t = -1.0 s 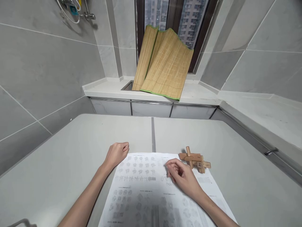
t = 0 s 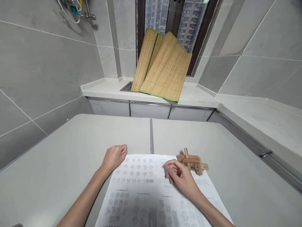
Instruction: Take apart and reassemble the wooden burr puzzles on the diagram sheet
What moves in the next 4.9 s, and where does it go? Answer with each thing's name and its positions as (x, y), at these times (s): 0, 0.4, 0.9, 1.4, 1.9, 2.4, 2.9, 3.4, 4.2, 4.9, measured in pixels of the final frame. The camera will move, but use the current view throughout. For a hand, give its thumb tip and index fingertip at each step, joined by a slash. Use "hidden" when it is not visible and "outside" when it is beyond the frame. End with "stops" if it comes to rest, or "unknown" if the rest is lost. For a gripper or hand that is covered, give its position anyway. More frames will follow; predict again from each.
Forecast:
light wooden block burr puzzle: (200, 167) (200, 167) (200, 167) (200, 167) (204, 167) (186, 176) (173, 180) (167, 170) (163, 175) (162, 171)
brown wooden slat with C-shaped notch: (187, 158) (187, 158) (187, 158) (187, 158) (185, 154) (175, 157) stops
brown wooden slat marked 3: (188, 159) (188, 159) (188, 159) (188, 159) (185, 158) (173, 158) stops
left hand: (121, 155)/(119, 154) (121, 154)/(119, 153) (122, 154)/(120, 154) (121, 155)/(120, 155) (118, 156)/(117, 156) (141, 165)/(135, 171) (173, 199)/(165, 182) (165, 173)/(163, 179) (170, 188)/(169, 171) (171, 185)/(166, 161)
right hand: (166, 165)/(165, 168) (186, 157)/(188, 171) (198, 156)/(198, 175) (199, 157)/(200, 172) (192, 161)/(194, 174) (172, 177)/(171, 189) (174, 185)/(173, 190) (166, 180)/(168, 186) (168, 181)/(170, 194) (170, 172)/(166, 171)

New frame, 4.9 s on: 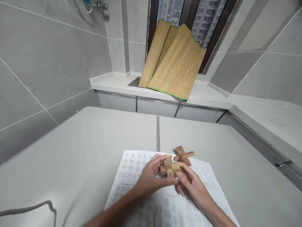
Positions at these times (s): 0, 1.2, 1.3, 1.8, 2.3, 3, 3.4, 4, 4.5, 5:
light wooden block burr puzzle: (170, 169) (174, 172) (175, 174) (178, 171) (173, 172) (167, 175) (168, 174) (170, 180) (155, 161) (132, 152)
left hand: (179, 184)/(174, 159) (181, 190)/(176, 162) (183, 196)/(179, 165) (177, 179)/(182, 163) (166, 158)/(170, 161) (163, 156)/(167, 165) (159, 155)/(166, 163) (173, 179)/(176, 170) (158, 163)/(161, 158) (162, 168)/(169, 163)
right hand: (177, 171)/(172, 169) (174, 181)/(179, 185) (174, 182)/(177, 185) (176, 181)/(170, 168) (166, 187)/(169, 179) (171, 178)/(169, 176) (176, 171)/(180, 176) (175, 175)/(177, 182) (177, 170)/(178, 179) (175, 170)/(177, 178)

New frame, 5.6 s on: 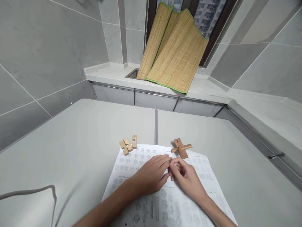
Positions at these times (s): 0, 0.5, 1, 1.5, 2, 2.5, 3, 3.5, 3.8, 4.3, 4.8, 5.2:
brown wooden slat with C-shaped notch: (183, 148) (183, 148) (183, 148) (183, 148) (181, 151) (173, 174) (169, 162) (164, 161) (165, 159) (166, 157) stops
brown wooden slat marked 3: (181, 148) (181, 148) (181, 148) (181, 147) (181, 149) (175, 168) (172, 166) (171, 168) (170, 168) (169, 169) (168, 169) (171, 171)
brown wooden slat with closed slot: hidden hidden hidden hidden hidden (180, 175) (175, 164) (176, 161) stops
left hand: (169, 174)/(177, 166) (169, 174)/(177, 167) (170, 175)/(177, 167) (168, 176)/(174, 169) (170, 171)/(174, 166) (175, 196)/(176, 156) (177, 188)/(171, 152) (177, 187)/(172, 151) (174, 183)/(172, 152) (174, 181)/(171, 154) (177, 184)/(171, 152) (179, 188)/(170, 155)
right hand: (170, 162)/(171, 171) (170, 162)/(171, 170) (176, 156)/(173, 167) (182, 150)/(181, 156) (185, 155)/(194, 167) (181, 173)/(187, 186) (177, 161)/(178, 172) (176, 164)/(174, 170) (178, 163)/(172, 162) (179, 162)/(178, 166) stops

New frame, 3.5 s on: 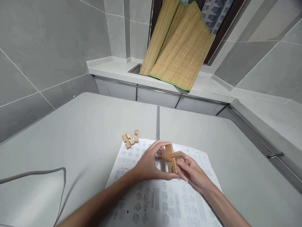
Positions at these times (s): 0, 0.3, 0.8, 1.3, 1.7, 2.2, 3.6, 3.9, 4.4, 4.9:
brown wooden slat with C-shaped notch: (165, 154) (166, 153) (168, 151) (168, 151) (169, 152) (171, 151) (159, 153) (157, 152) (152, 148) (147, 143)
brown wooden slat marked 3: (172, 161) (171, 161) (170, 163) (169, 162) (172, 164) (173, 164) (184, 155) (183, 157) (179, 158) (179, 162)
brown wooden slat with closed slot: (176, 155) (176, 156) (174, 156) (174, 156) (175, 155) (175, 154) (180, 149) (178, 151) (176, 152) (175, 153)
left hand: (177, 179)/(174, 145) (174, 175)/(173, 146) (175, 173)/(172, 148) (177, 177)/(172, 146) (179, 180)/(171, 150) (179, 181)/(173, 147) (163, 158)/(162, 140) (160, 154)/(161, 142) (161, 149)/(164, 143) (168, 156)/(172, 152)
right hand: (176, 158)/(175, 164) (179, 157)/(173, 156) (179, 156)/(178, 160) (179, 157)/(179, 162) (179, 157)/(179, 161) (180, 155)/(179, 159) (189, 148)/(186, 149) (187, 149)/(183, 152) (185, 151)/(182, 154) (183, 153)/(181, 156)

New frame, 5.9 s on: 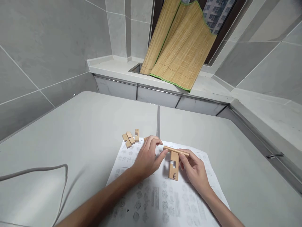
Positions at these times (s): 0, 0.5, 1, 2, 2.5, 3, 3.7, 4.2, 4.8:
brown wooden slat with C-shaped notch: (146, 139) (146, 139) (146, 139) hidden hidden (146, 138) (139, 138) stops
brown wooden slat marked 3: (174, 166) (169, 162) (174, 173) (158, 157) (159, 158) (153, 153) (143, 147) stops
brown wooden slat with closed slot: (176, 151) (174, 151) (184, 142) (169, 154) (168, 156) (160, 158) (150, 144) stops
left hand: (164, 150)/(163, 147) (173, 161)/(166, 158) (178, 176)/(174, 164) (159, 148)/(159, 146) (167, 157)/(164, 148) (168, 169)/(167, 152) (163, 158)/(170, 148) (167, 172)/(180, 155) (168, 171)/(180, 155)
right hand: (180, 153)/(174, 152) (177, 156)/(172, 150) (187, 148)/(183, 143) (174, 154)/(173, 154) (170, 158)/(170, 155) (167, 165)/(164, 160) (170, 163)/(165, 159) (171, 162)/(167, 164) (170, 162)/(167, 163)

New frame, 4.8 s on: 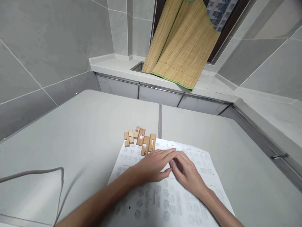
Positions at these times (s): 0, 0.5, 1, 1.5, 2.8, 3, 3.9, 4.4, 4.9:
light wooden block burr puzzle: (131, 136) (131, 136) (131, 136) (131, 136) (131, 136) (131, 136) (131, 136) (138, 131) (135, 131)
left hand: (170, 170)/(182, 154) (170, 170)/(182, 155) (170, 169)/(182, 155) (170, 170)/(183, 155) (170, 170)/(183, 155) (170, 170)/(183, 155) (167, 160)/(178, 149) (142, 130)/(144, 125) (139, 131)/(141, 127)

